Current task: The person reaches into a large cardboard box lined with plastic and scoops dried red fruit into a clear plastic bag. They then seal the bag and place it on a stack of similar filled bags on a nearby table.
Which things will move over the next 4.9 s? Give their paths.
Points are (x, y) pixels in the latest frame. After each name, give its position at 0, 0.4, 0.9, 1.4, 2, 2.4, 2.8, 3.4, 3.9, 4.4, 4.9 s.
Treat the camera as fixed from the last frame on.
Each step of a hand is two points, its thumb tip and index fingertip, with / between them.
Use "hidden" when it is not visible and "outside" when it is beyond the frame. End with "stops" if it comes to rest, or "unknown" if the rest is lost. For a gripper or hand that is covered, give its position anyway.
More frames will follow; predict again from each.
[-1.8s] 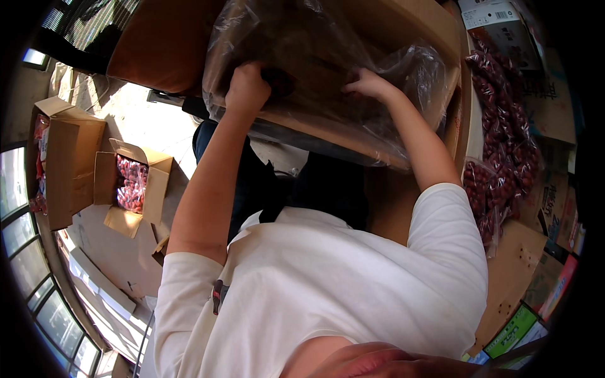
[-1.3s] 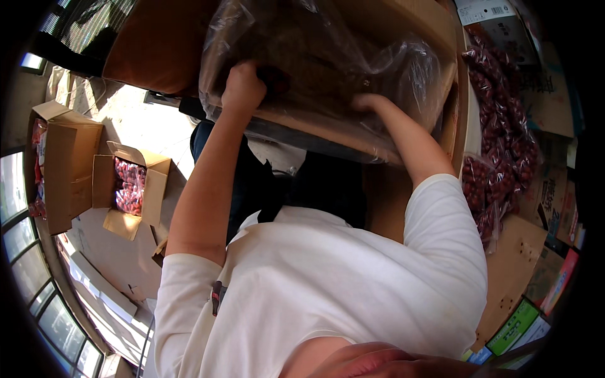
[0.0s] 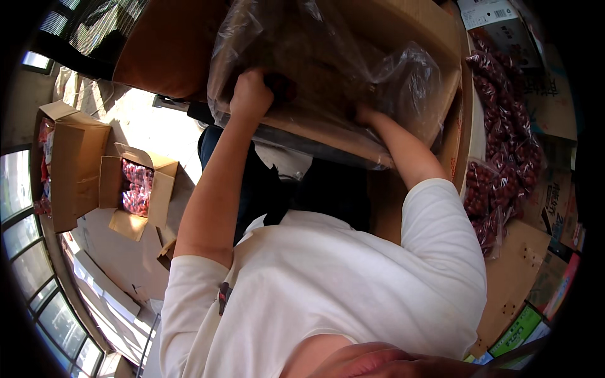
clear zip bag of red dates: (281, 88) (280, 89) (282, 86) (281, 85) (326, 53) (365, 43) (387, 55) (484, 156) (482, 206) (482, 214) (482, 212)
large plastic-lined cardboard box: (335, 76) (334, 71) (335, 64) (331, 54) (342, 54) stops
left hand: (263, 84)/(268, 72) (264, 83)/(269, 72) (263, 80)/(265, 69) (257, 82)/(251, 77) (299, 41)/(292, 37) outside (383, 0)/outside (507, 118)/(502, 109) (502, 185)/(499, 177) (495, 219)/(503, 208) (498, 207)/(500, 200)
right hand: (351, 117)/(352, 108) (318, 83)/(319, 76) (298, 83)/(302, 73) (305, 80)/(309, 75) (354, 51)/(361, 52) (414, 24)/(422, 32) (443, 30)/(451, 46) (523, 161)/(526, 162) (505, 214)/(509, 210) (504, 214)/(509, 207) (507, 217)/(508, 212)

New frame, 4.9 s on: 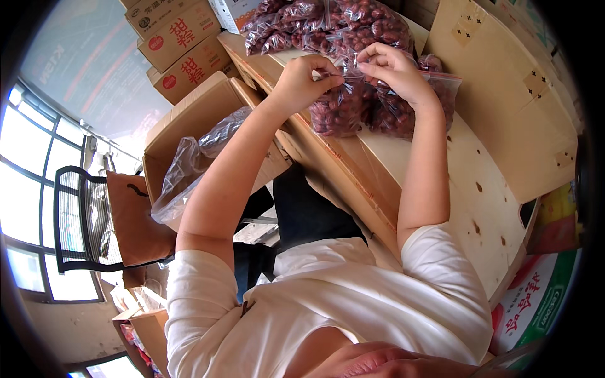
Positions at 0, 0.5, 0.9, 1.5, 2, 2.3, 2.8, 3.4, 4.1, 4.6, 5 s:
left hand: (340, 83)/(335, 77) (348, 81)/(346, 73) (352, 76)/(348, 71) (354, 76)/(351, 69) (354, 77)/(347, 70) (342, 82)/(335, 69) (330, 98)/(328, 84) (325, 97)/(322, 82) (310, 83)/(305, 78) (322, 91)/(313, 79) (339, 89)/(333, 81)
right hand: (360, 68)/(361, 63) (363, 76)/(363, 73) (364, 72)/(364, 69) (365, 74)/(366, 73) (363, 74)/(366, 72) (362, 75)/(365, 73) (361, 75)/(366, 74) (363, 75)/(367, 73) (363, 76)/(368, 73) (360, 79)/(364, 75) (359, 78)/(363, 75)

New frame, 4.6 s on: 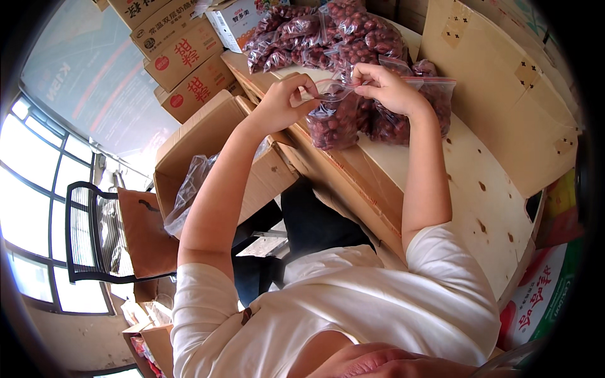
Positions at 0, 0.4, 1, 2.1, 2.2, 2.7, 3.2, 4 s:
left hand: (321, 105)/(312, 94) (337, 102)/(331, 94) (335, 96)/(332, 95) (332, 96)/(329, 97) (332, 96)/(329, 97) (320, 97)/(317, 97) (320, 98)/(315, 96) (314, 101)/(309, 98)
right hand: (357, 91)/(360, 87) (356, 90)/(359, 87) (353, 94)/(356, 89) (345, 92)/(350, 87) (342, 92)/(345, 86) (339, 92)/(342, 88) (333, 93)/(335, 88) (331, 91)/(334, 87)

